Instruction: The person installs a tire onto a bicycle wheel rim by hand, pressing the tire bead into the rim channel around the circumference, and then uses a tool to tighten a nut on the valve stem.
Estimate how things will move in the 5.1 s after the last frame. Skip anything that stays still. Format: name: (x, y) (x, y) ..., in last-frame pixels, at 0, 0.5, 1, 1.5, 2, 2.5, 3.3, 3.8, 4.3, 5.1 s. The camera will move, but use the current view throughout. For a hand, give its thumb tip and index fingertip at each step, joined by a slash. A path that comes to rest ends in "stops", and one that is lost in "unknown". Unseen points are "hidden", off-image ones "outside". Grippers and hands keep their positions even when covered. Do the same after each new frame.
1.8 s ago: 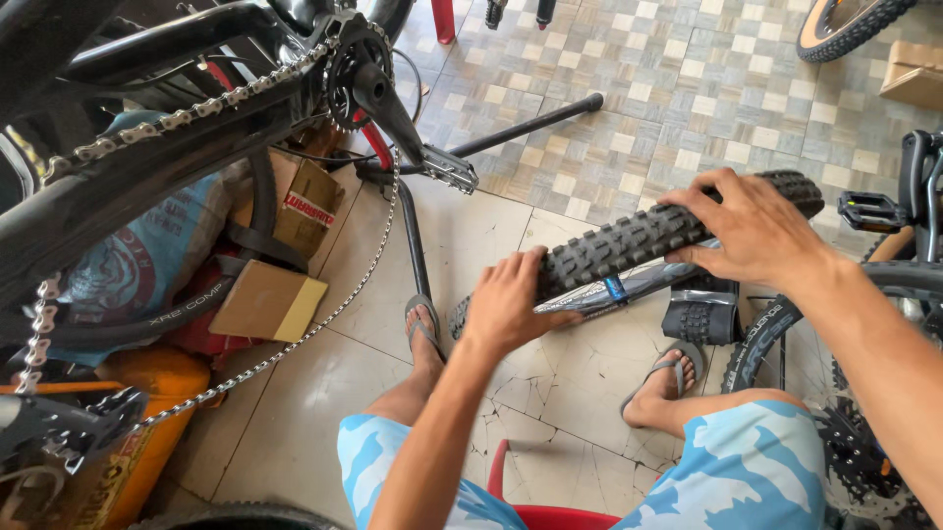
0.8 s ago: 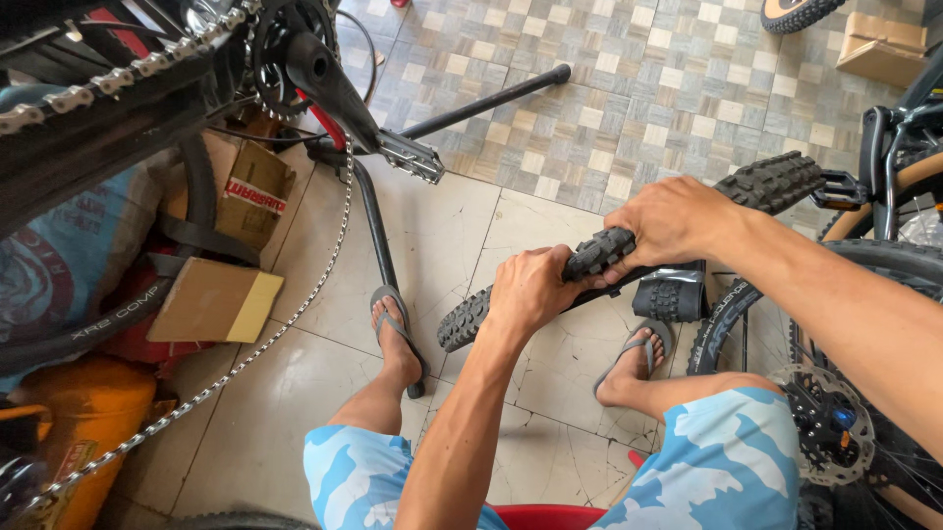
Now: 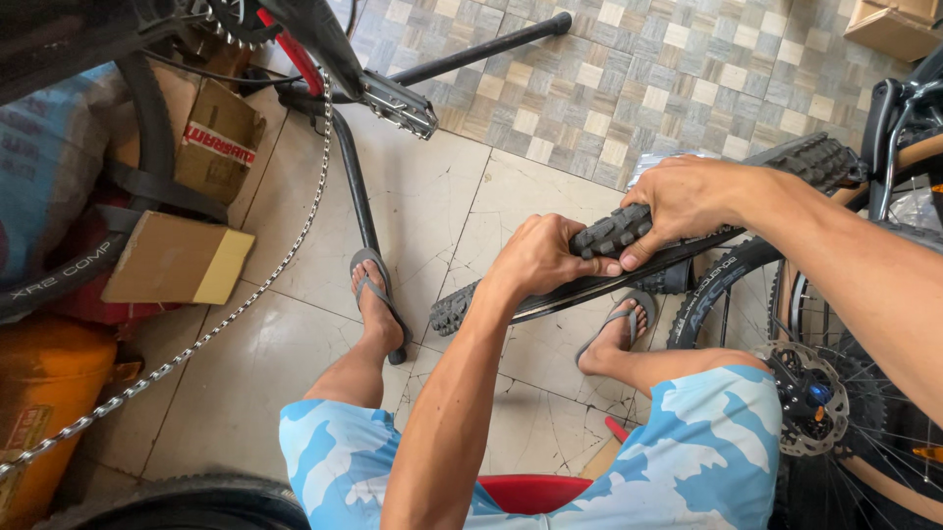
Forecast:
bicycle wheel with knobby black tire and blue hub: (631, 247) (615, 253) (583, 237) (587, 226) (590, 221) (597, 239) (610, 253) (602, 208) (601, 191) (574, 216)
left hand: (617, 276)/(590, 263) (581, 289)/(558, 261) (590, 258)/(547, 202) (596, 228)/(554, 214) (612, 229)/(560, 216) (612, 256)/(578, 243) (558, 285)/(518, 207) (557, 204)/(533, 194) (594, 176)/(554, 181) (513, 246)/(476, 205)
right hand: (629, 274)/(640, 243) (631, 285)/(607, 205) (614, 246)/(623, 178) (614, 222)/(627, 186) (619, 227)/(631, 208) (634, 257)/(637, 229) (632, 260)/(637, 184) (592, 200)/(614, 161) (619, 179)/(629, 162) (671, 229)/(684, 102)

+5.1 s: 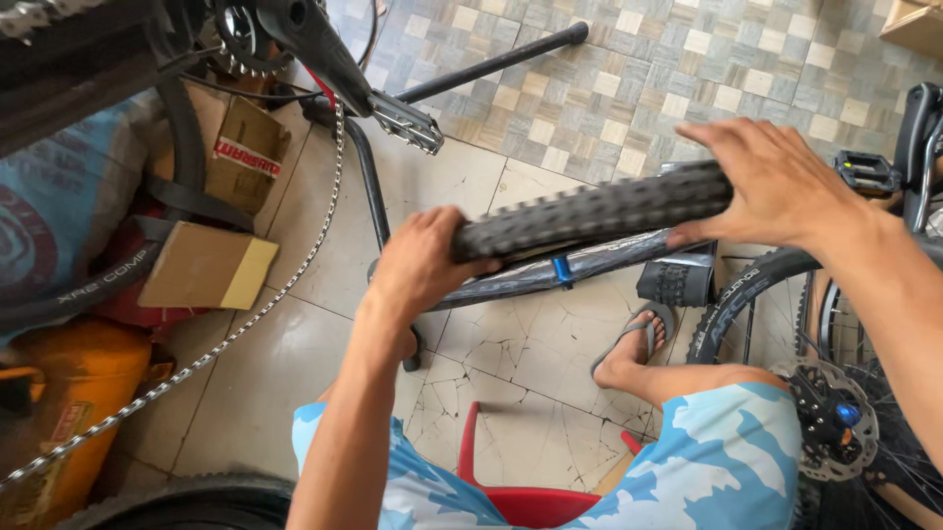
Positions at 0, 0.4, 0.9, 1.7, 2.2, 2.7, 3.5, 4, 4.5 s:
bicycle wheel with knobby black tire and blue hub: (567, 238) (541, 260) (547, 257) (536, 266) (565, 253) (593, 236) (615, 235) (604, 238) (534, 233)
left hand: (505, 268)/(470, 227) (568, 254)/(519, 215) (563, 254)/(514, 234) (513, 282)/(488, 253) (436, 297)/(401, 234) (552, 257)/(509, 224) (606, 245)/(555, 236) (587, 255)/(539, 241) (529, 260)/(481, 168)
right hand: (668, 252)/(679, 124) (588, 250)/(598, 199) (584, 247)/(599, 223) (653, 294)/(644, 187) (681, 257)/(691, 174) (570, 253)/(587, 186) (618, 241)/(642, 215) (612, 254)/(626, 201) (579, 232)/(599, 140)

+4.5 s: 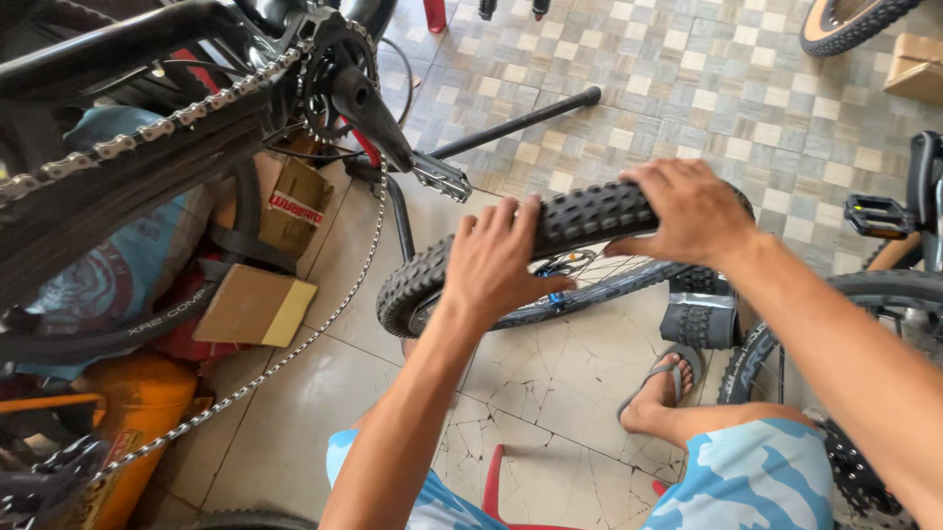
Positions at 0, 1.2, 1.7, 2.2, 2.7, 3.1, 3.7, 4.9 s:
bicycle wheel with knobby black tire and blue hub: (567, 262) (574, 271) (555, 276) (605, 270) (625, 270) (629, 267) (650, 277) (647, 294)
left hand: (564, 286)/(519, 205) (586, 257)/(533, 252) (520, 279)/(477, 252) (508, 323)/(461, 241) (584, 270)/(544, 251) (592, 261)/(550, 256) (580, 323)/(554, 263) (639, 281)/(632, 282)
right hand: (609, 262)/(624, 179) (596, 253)/(621, 239) (699, 269)/(717, 212) (664, 259)/(671, 202) (604, 268)/(616, 208) (606, 264)/(639, 230) (654, 278)/(669, 243) outside

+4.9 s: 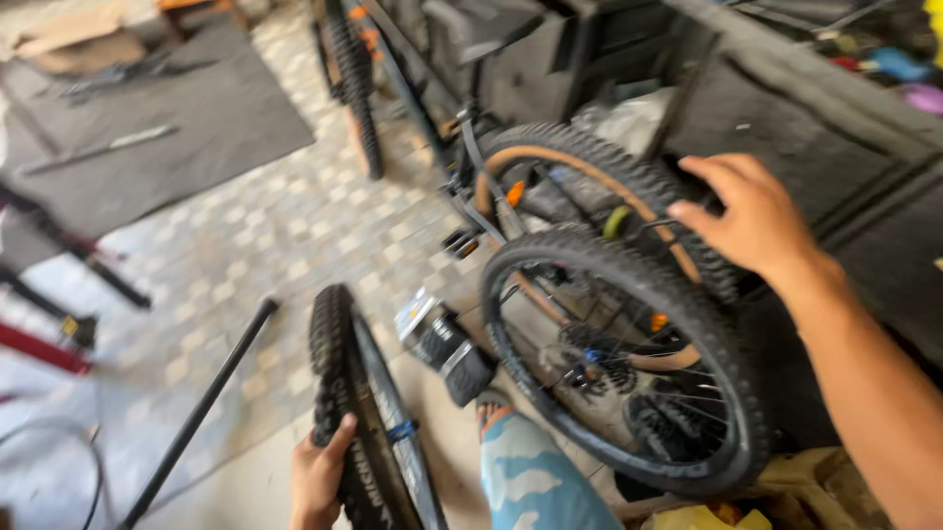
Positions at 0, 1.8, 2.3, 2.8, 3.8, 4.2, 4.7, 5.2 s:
bicycle wheel with knobby black tire and blue hub: (368, 420) (367, 459) (347, 462) (320, 480) (300, 468) (319, 466) (333, 467) (332, 476)
black tire lever: hidden hidden (350, 319) (240, 457) (274, 359) (298, 372) (312, 381) (394, 322)
left hand: (349, 421)/(354, 421) (354, 362)/(316, 363) (344, 484)/(275, 496) (302, 486)/(279, 508) (287, 494)/(202, 479) (323, 423)/(285, 446) (332, 431)/(301, 456) (324, 476)/(282, 503)

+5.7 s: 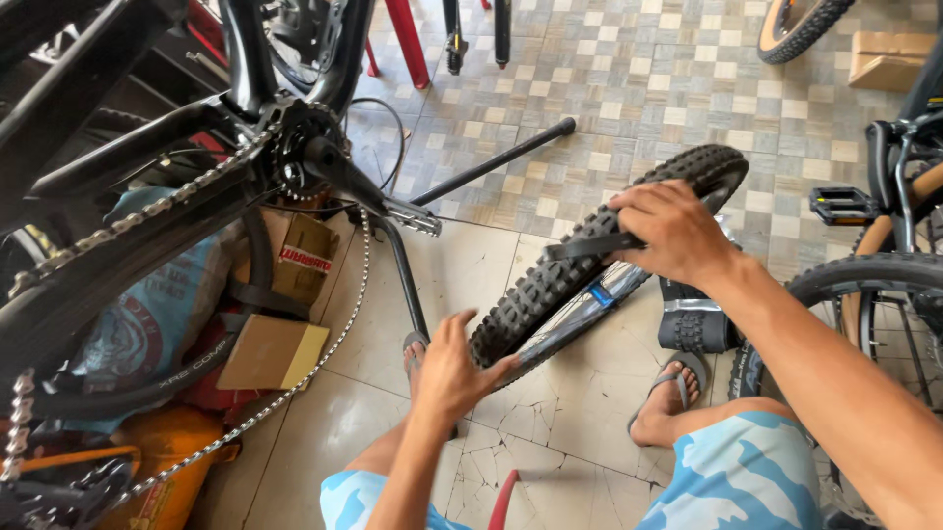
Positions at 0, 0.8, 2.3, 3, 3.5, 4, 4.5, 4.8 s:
bicycle wheel with knobby black tire and blue hub: (597, 272) (596, 284) (624, 241) (631, 238) (627, 237) (604, 205) (601, 272) (619, 276)
black tire lever: (589, 247) (581, 259) (659, 274) (670, 195) (666, 337) (633, 251) (644, 187) (669, 264)
left hand: (517, 357)/(470, 311) (586, 301)/(580, 300) (627, 202)/(615, 217) (640, 198)/(625, 212) (635, 192)/(619, 205) (645, 343)/(589, 315) (586, 298)/(580, 283) (613, 277)/(609, 261)
right hand: (610, 250)/(625, 215) (599, 274)/(617, 236) (665, 292)/(666, 287) (675, 199)/(670, 190) (665, 359)/(658, 332) (633, 259)/(630, 249) (644, 196)/(637, 195) (667, 270)/(661, 257)

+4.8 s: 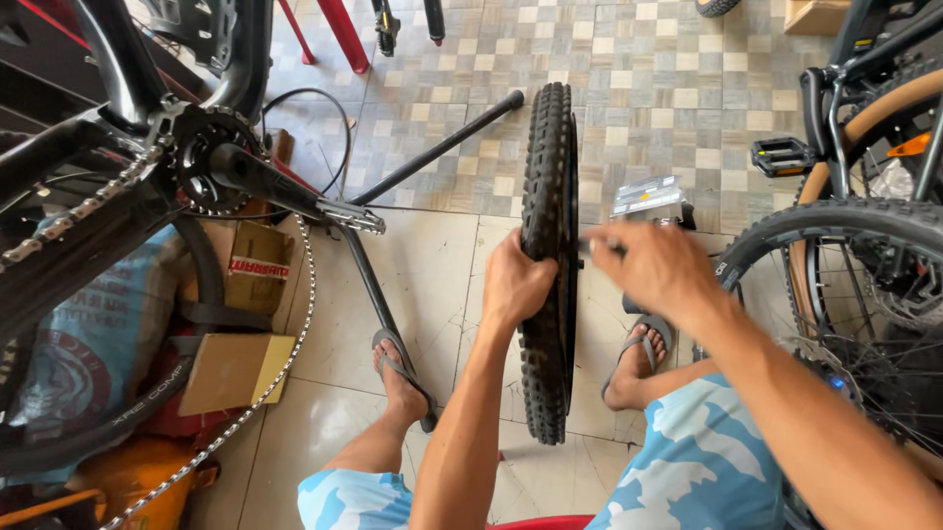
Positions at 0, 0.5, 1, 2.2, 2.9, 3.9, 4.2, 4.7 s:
bicycle wheel with knobby black tire and blue hub: (551, 262) (563, 253) (528, 234) (542, 286) (513, 268) (517, 246) (528, 228) (566, 218)
black tire lever: (597, 246) (595, 320) (555, 261) (575, 285) (540, 269) (529, 239) (553, 198) (574, 127)
left hand: (545, 264)/(541, 247) (570, 222)/(544, 211) (536, 333)/(492, 296) (540, 265)/(521, 219) (508, 259)/(473, 211) (505, 238)/(502, 233) (534, 192)/(528, 187) (580, 205)/(565, 197)
right hand: (594, 253)/(589, 239) (598, 341)/(589, 315) (557, 270)/(552, 255) (598, 312)/(599, 288) (535, 284)/(545, 263) (525, 244)/(526, 225) (548, 197)/(551, 185) (573, 128)/(574, 128)

